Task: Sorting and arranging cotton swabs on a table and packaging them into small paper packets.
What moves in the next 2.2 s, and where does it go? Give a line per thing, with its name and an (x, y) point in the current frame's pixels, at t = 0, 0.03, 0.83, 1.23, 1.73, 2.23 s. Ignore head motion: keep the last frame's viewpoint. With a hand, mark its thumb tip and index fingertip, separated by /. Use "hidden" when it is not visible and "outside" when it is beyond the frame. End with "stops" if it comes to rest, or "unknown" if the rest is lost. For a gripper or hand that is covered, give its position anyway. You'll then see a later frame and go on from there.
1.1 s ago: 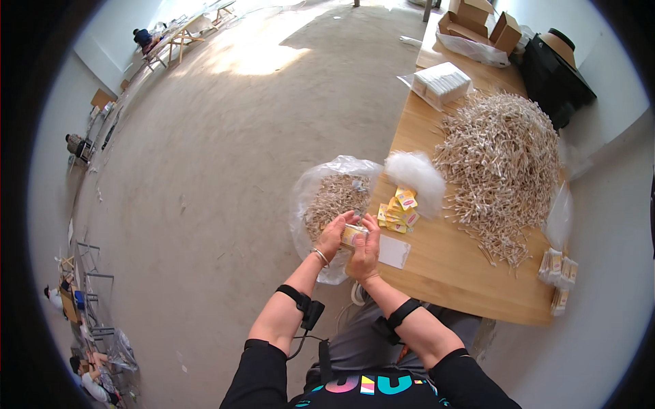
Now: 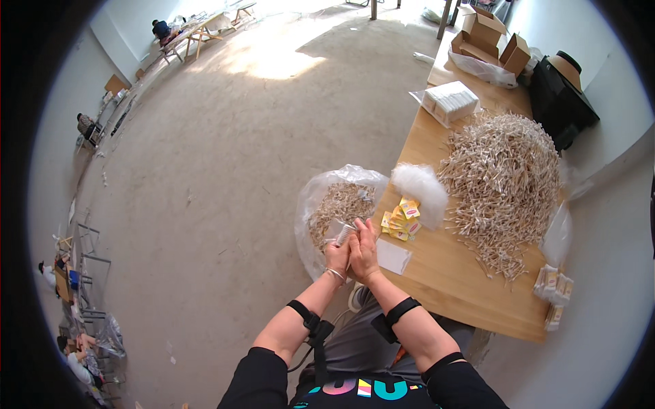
left hand: (351, 234)/(352, 236) (351, 231)/(352, 233) (354, 239)/(355, 242) (344, 232)/(346, 228) (354, 226)/(356, 230) (328, 218)/(325, 224)

